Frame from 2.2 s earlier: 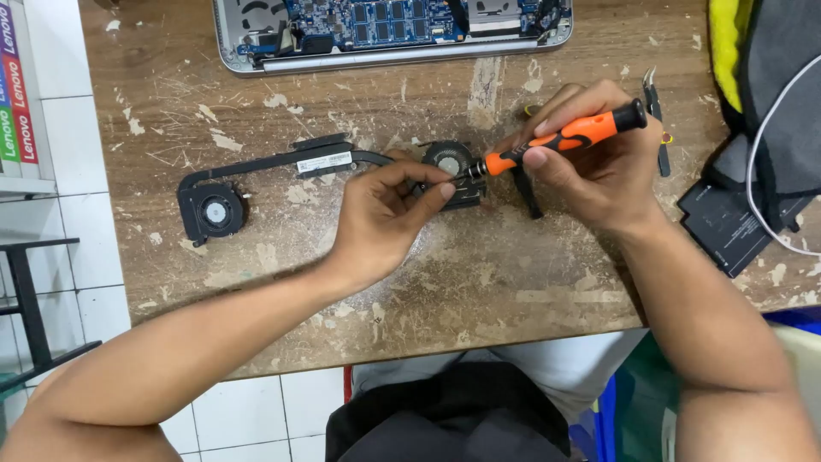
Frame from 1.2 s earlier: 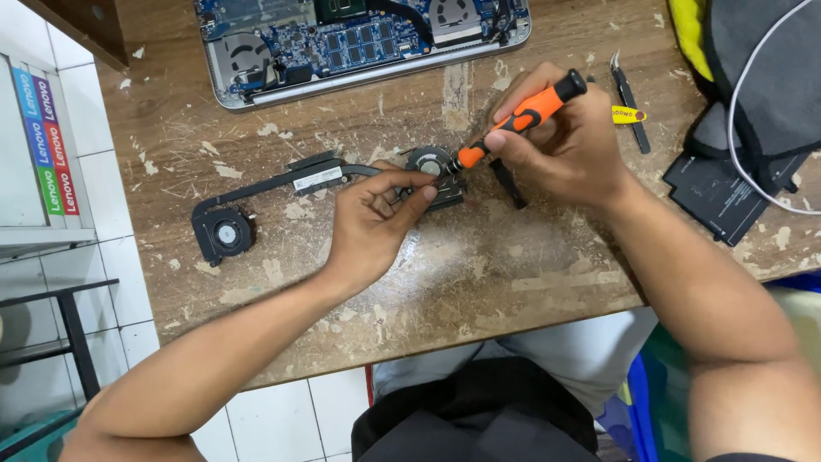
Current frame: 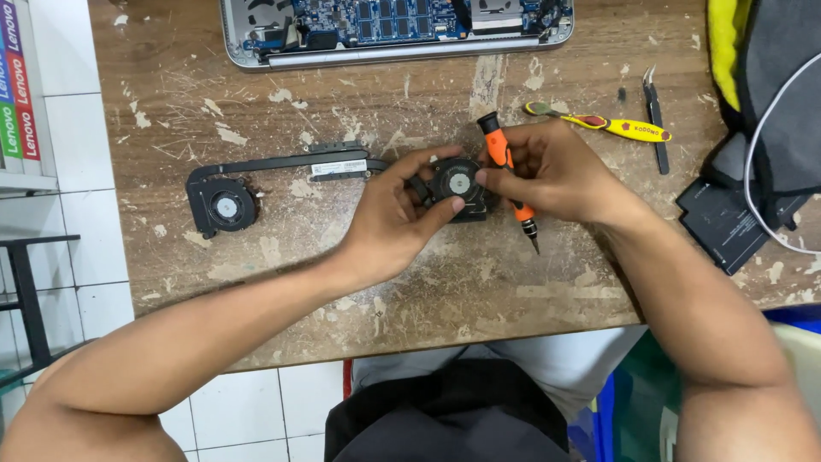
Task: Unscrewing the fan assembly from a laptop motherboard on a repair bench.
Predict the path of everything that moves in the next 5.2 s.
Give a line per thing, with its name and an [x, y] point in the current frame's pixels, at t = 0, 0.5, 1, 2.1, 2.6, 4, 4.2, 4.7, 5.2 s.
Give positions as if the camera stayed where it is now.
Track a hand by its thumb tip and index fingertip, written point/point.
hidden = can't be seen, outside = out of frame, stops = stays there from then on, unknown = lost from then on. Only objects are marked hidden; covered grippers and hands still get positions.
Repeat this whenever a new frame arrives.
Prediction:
orange and black screwdriver: [508, 180] [503, 183] [503, 180] [565, 111] [528, 124] [516, 131] stops
left hand: [461, 203]/[458, 144] [442, 171]/[458, 159] [440, 167]/[458, 154] [451, 180]/[449, 137] stops
right hand: [480, 183]/[476, 178] [473, 188]/[472, 187] [467, 188]/[468, 183] [553, 120]/[632, 55] [507, 141]/[582, 100] [497, 143]/[562, 117] stops

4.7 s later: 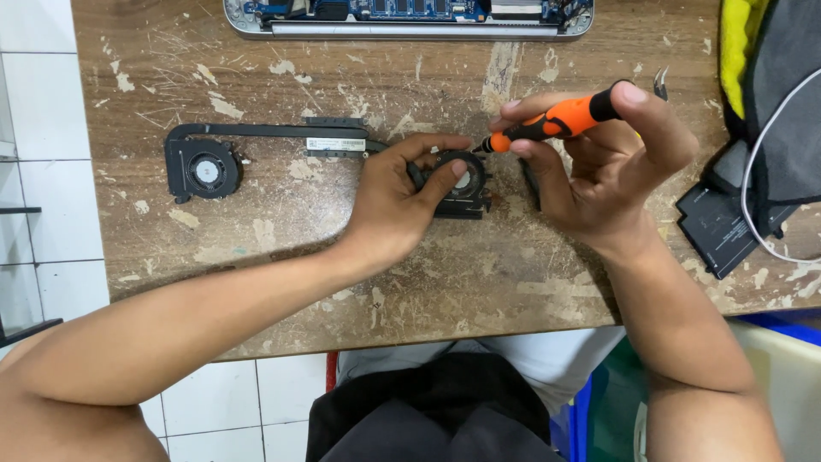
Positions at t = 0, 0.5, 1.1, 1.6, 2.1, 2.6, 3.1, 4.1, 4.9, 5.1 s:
orange and black screwdriver: [552, 123] [553, 121] [527, 144] [519, 146] [510, 155] [519, 147] [515, 147] [507, 155] [499, 147] [502, 139]
black dual-fan heatsink assembly: [333, 136] [334, 136] [334, 137] [337, 139] [340, 138] [344, 135] [344, 132] [347, 117] stops
left hand: [464, 167]/[471, 144] [464, 167]/[471, 144] [465, 169]/[472, 145] [465, 173]/[472, 145] [482, 198]/[477, 154] [484, 199]/[477, 144] [481, 194]/[474, 139] [479, 193]/[473, 126] stops
right hand: [524, 138]/[611, 107] [525, 134]/[613, 104] [503, 162]/[571, 145] [506, 162]/[547, 143] [487, 171]/[524, 151] [502, 168]/[537, 141] [492, 167]/[530, 138] [481, 164]/[518, 149] [486, 162]/[506, 136] [473, 157]/[516, 117]

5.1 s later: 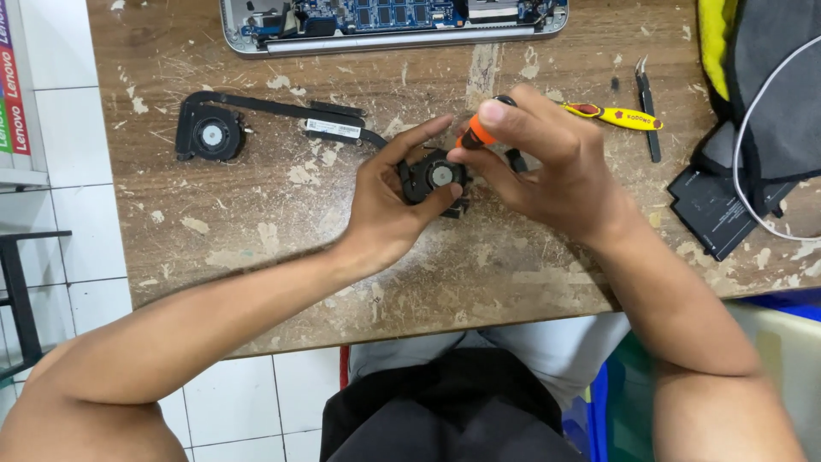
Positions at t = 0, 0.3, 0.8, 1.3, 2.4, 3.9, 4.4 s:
orange and black screwdriver: [478, 131] [486, 132] [593, 59] [518, 67] [546, 54] [530, 74] [532, 71]
left hand: [462, 190]/[450, 118] [465, 187]/[451, 115] [464, 186]/[449, 124] [452, 175]/[449, 133] [436, 192]/[417, 108] [432, 132]/[428, 125] [406, 109]/[407, 105]
right hand: [457, 151]/[485, 108] [466, 151]/[497, 111] [537, 67]/[695, 11] [496, 76]/[556, 47] [525, 60]/[592, 17] [516, 82]/[567, 30] [518, 76]/[570, 27]

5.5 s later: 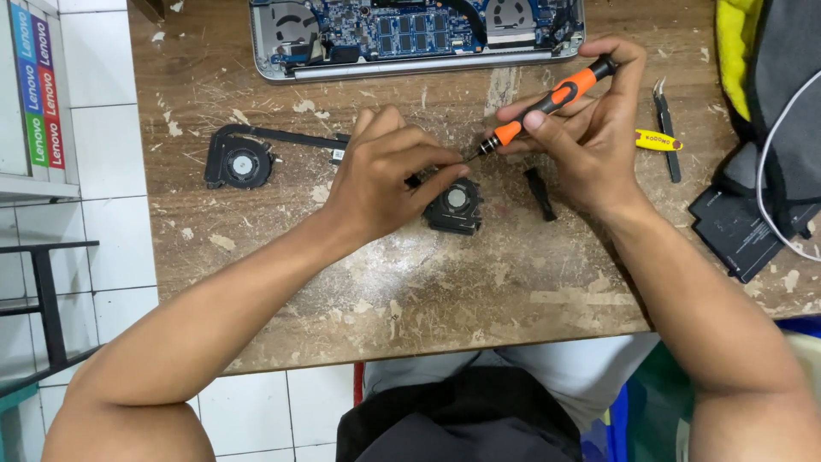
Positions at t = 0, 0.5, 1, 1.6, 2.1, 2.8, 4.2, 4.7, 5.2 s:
orange and black screwdriver: [541, 109] [544, 107] [551, 108] [554, 106] [550, 105] [535, 127] [528, 208] [511, 198] [521, 183]
black dual-fan heatsink assembly: [346, 149] [346, 149] [346, 149] [346, 149] [346, 149] [339, 151] [392, 150] [403, 105] [411, 96]
left hand: [468, 171]/[458, 159] [461, 164]/[464, 154] [459, 161]/[461, 153] [455, 155]/[456, 146] [456, 154]/[455, 146] [373, 173]/[401, 136] [425, 184]/[435, 170] [416, 153]/[438, 140] [425, 159]/[406, 152]
right hand: [527, 115]/[577, 63] [532, 112]/[584, 65] [533, 110]/[598, 70] [535, 108]/[602, 72] [530, 109]/[593, 77] [517, 133]/[557, 74] [491, 222]/[491, 225] [477, 196]/[478, 204] [488, 171]/[486, 184]

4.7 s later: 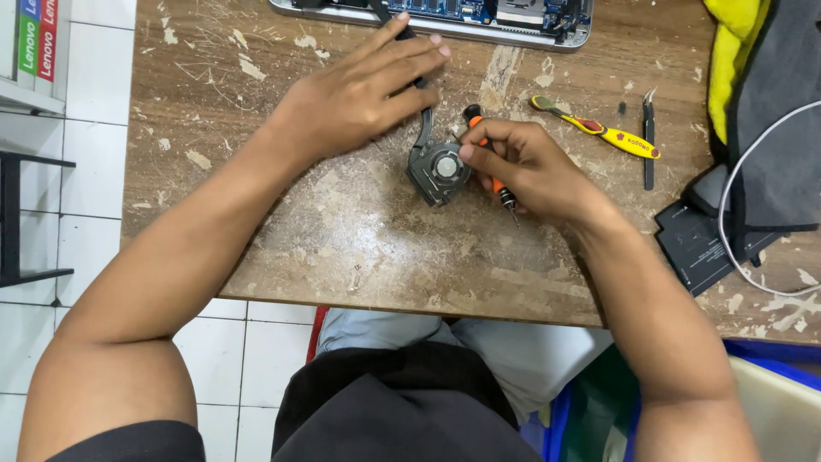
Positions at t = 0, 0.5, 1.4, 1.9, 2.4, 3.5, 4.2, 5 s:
orange and black screwdriver: [493, 163] [505, 152] [516, 123] [521, 88] [488, 100] [476, 112] [467, 109] [464, 111]
left hand: [410, 106]/[433, 94] [417, 109]/[401, 99] [441, 143]/[452, 152] [441, 153]/[448, 160] [441, 150]/[446, 156] [440, 154]/[440, 160] [441, 154]/[446, 151] [441, 153]/[448, 147]
right hand: [460, 154]/[460, 164] [476, 134]/[471, 148] [516, 126]/[478, 106] [499, 108]/[578, 45] [465, 124]/[519, 62] [457, 138]/[505, 89] [445, 137]/[481, 80] [448, 140]/[473, 81]

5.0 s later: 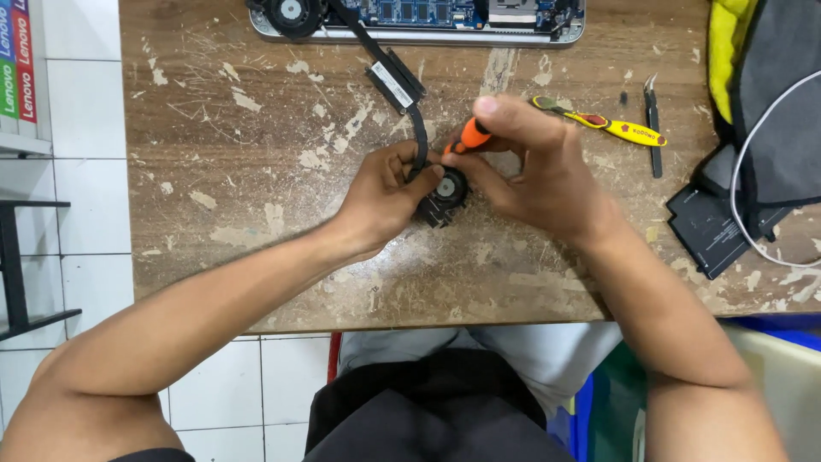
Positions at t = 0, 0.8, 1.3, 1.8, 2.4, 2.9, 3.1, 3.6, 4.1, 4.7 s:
orange and black screwdriver: [470, 135] [473, 127] [545, 114] [521, 135] [500, 146] [494, 144] [490, 149] [492, 150] [547, 75] [513, 87]
black dual-fan heatsink assembly: [395, 82] [384, 74] [384, 77] [383, 78] [381, 77] [377, 78] [376, 76] [371, 80] stops
left hand: [446, 171]/[452, 164] [442, 156]/[452, 159] [457, 179]/[450, 166] [458, 178]/[466, 178] [464, 174]/[471, 181] [461, 173]/[464, 181] [460, 174]/[466, 176] [458, 174]/[464, 178] [448, 173]/[450, 163] [420, 168]/[439, 157]
right hand: [454, 161]/[478, 109] [456, 158]/[491, 110] [505, 140]/[601, 79] [489, 166]/[566, 102] [482, 175]/[524, 121] [474, 172]/[515, 116] [480, 176]/[506, 124] [473, 180]/[512, 125] [534, 71]/[614, 57] [496, 91]/[557, 79]

